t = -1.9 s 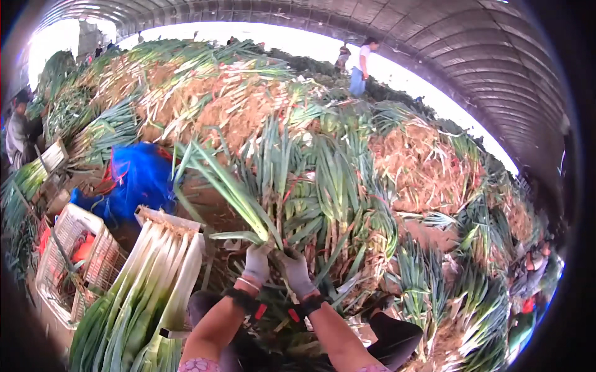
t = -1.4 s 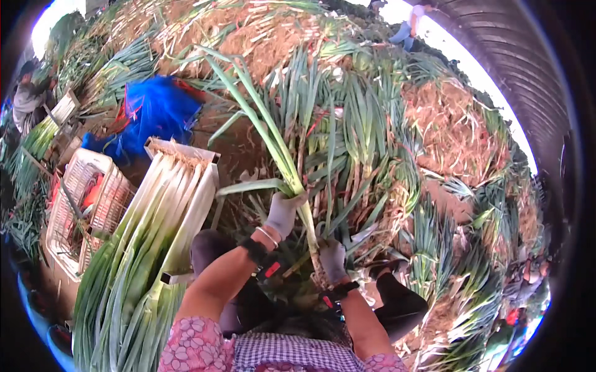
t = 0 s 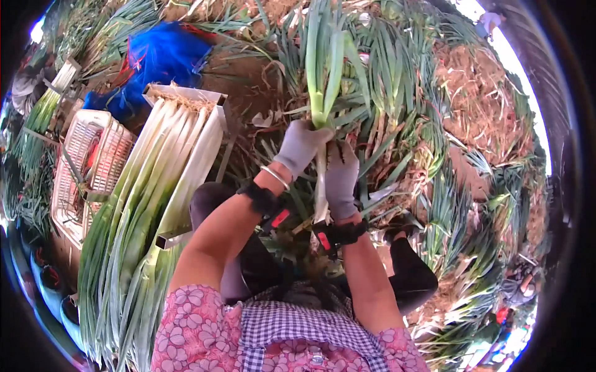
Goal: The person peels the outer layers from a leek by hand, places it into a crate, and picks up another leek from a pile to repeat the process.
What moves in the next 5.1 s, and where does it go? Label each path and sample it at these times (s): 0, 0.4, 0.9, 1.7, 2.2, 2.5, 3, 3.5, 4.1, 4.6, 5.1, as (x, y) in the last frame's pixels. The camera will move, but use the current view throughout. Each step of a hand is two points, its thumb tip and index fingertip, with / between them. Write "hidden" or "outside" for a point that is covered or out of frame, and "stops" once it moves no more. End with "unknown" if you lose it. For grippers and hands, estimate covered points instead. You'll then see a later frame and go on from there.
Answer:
slender leek: (320, 126) (296, 111) (301, 111) (249, 93) (276, 84) (280, 77) (276, 81) (280, 85) (324, 110) stops
left hand: (326, 129)/(324, 126) (309, 107)/(311, 110) (299, 104)/(305, 104) (242, 80)/(250, 78) (276, 74)/(280, 78) (280, 73)/(286, 71) (283, 77)/(280, 76) (291, 76)/(286, 85) (333, 119)/(335, 112) (330, 110)/(332, 107) (333, 109)/(332, 102)
right hand: (329, 147)/(331, 143) (335, 178)/(337, 165) (314, 191)/(308, 184) (356, 249)/(358, 249) (335, 193)/(346, 171) (361, 188)/(357, 181) (358, 185)/(373, 174) (377, 180)/(385, 179) (353, 131)/(343, 117) (348, 127)/(349, 124) (340, 147)/(343, 144)

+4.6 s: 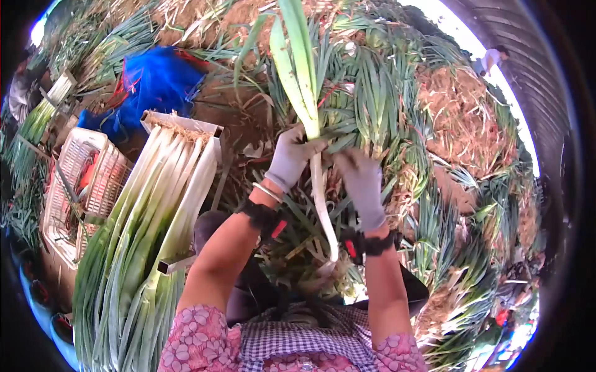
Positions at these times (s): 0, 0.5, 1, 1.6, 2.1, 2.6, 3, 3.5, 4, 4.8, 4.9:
slender leek: (314, 138) (314, 139) (282, 130) (249, 113) (253, 118) (250, 119) (272, 141) (282, 135) (251, 122) (263, 145) (263, 145)
left hand: (324, 142)/(325, 138) (326, 140)/(324, 133) (286, 123)/(283, 123) (260, 105)/(259, 104) (259, 104)/(261, 108) (259, 104)/(259, 111) (275, 130)/(276, 134) (294, 124)/(293, 129) (265, 110)/(266, 115) (281, 121)/(278, 121) (281, 122)/(278, 122)
right hand: (340, 157)/(341, 154) (333, 175)/(335, 172) (359, 202)/(351, 202) (413, 238)/(408, 235) (323, 223)/(326, 221) (359, 268)/(363, 256) (316, 244)/(312, 249) (342, 250)/(343, 237) (379, 256)/(378, 244) (365, 189)/(373, 189) (363, 188)/(370, 189)

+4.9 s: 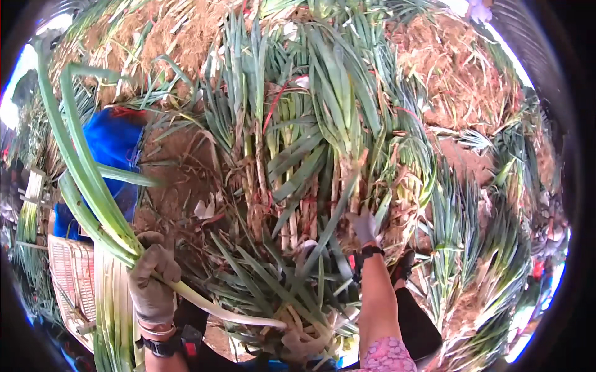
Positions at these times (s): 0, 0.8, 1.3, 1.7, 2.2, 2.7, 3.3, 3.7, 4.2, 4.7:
slender leek: (154, 272) (125, 266) (110, 351) (109, 332) (109, 328) (119, 318) stops
thick leek with broad leaves: (355, 160) (300, 238) (300, 248) (308, 249) (300, 243) (305, 235) (322, 205) (298, 235) (207, 282) (190, 271)
left hand: (151, 247)/(157, 236) (101, 251)/(110, 254) (113, 358)/(115, 349) (117, 342)/(109, 332) (119, 333)/(116, 331) (136, 326)/(136, 322) (207, 316)/(212, 296) (254, 275)/(255, 260) (217, 235)/(227, 223) (168, 241)/(193, 218)
right hand: (348, 215)/(359, 210) (290, 267)/(293, 252) (300, 277)/(296, 268) (322, 280)/(319, 272) (305, 286)/(304, 278) (289, 286)/(289, 280) (301, 252)/(311, 247) (307, 275)/(315, 265) (272, 301)/(286, 279) (294, 289)/(290, 283)

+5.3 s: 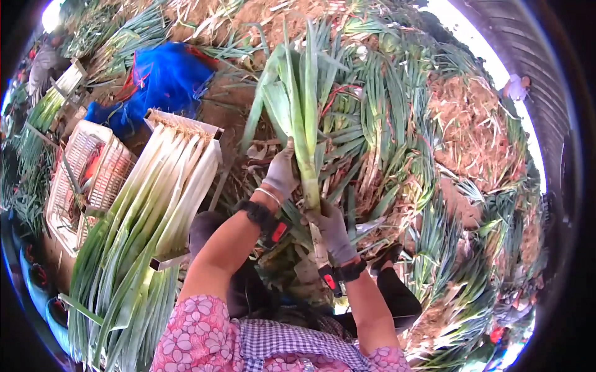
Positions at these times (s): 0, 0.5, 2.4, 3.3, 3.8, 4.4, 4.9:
thick leek with broad leaves: (307, 172) (309, 169) (295, 163) (296, 151) (305, 158) (307, 159) (299, 162)
left hand: (290, 139)/(305, 139) (301, 141)/(314, 141) (298, 154)/(302, 151) (285, 134)/(303, 135) (284, 137)/(302, 127) (307, 160)/(282, 131) (297, 150)/(295, 142)
right hand: (308, 212)/(309, 198) (309, 182)/(311, 170) (311, 183)/(322, 162) (302, 169)/(312, 147) (310, 173)/(319, 153) (309, 175)/(316, 160) (318, 179)/(318, 165)

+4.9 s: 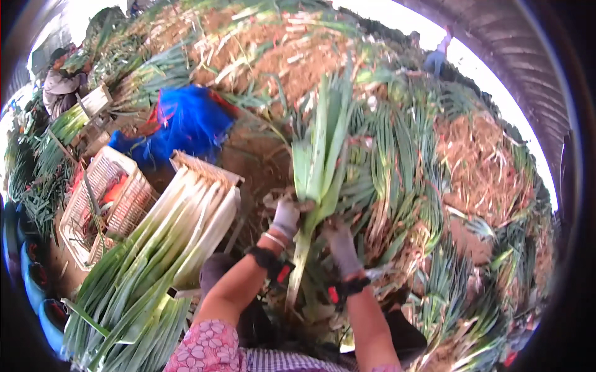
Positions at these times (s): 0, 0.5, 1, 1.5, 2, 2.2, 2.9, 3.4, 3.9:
thick leek with broad leaves: (312, 212) (309, 219) (305, 208) (287, 189) (283, 188) (288, 189) (308, 198) (308, 205) (308, 214)
left hand: (311, 201)/(309, 193) (307, 199)/(303, 193) (317, 207)/(320, 210) (291, 178)/(295, 179) (289, 183)/(293, 178) (286, 173)/(294, 173) (311, 206)/(319, 197) (303, 196)/(322, 201) (289, 185)/(310, 184)
right hand: (329, 227)/(329, 215) (313, 233)/(328, 219) (320, 230)/(321, 227) (360, 293)/(368, 280) (303, 288)/(303, 283) (322, 311)/(319, 305) (291, 214)/(298, 182) (300, 220)/(307, 191) (324, 227)/(330, 225)

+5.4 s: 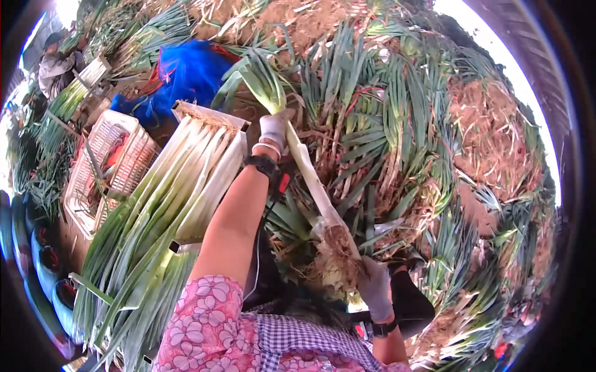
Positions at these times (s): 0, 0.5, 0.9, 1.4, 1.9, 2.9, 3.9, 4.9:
thick leek with broad leaves: (284, 126) (291, 131) (286, 133) (285, 124) (259, 114) (292, 124) (267, 120) (280, 126)
left hand: (293, 109)/(290, 114) (300, 122)/(297, 125) (295, 124)/(294, 128) (294, 114)/(292, 119) (264, 102)/(265, 105) (300, 109)/(297, 111) (269, 104)/(266, 105) (284, 110)/(279, 113)
right hand: (358, 263)/(357, 264) (360, 296)/(359, 290) (373, 312)/(371, 316) (378, 304)/(374, 295) (374, 277)/(375, 263) (351, 182)/(349, 182) (379, 290)/(381, 292) (368, 256)/(367, 258)

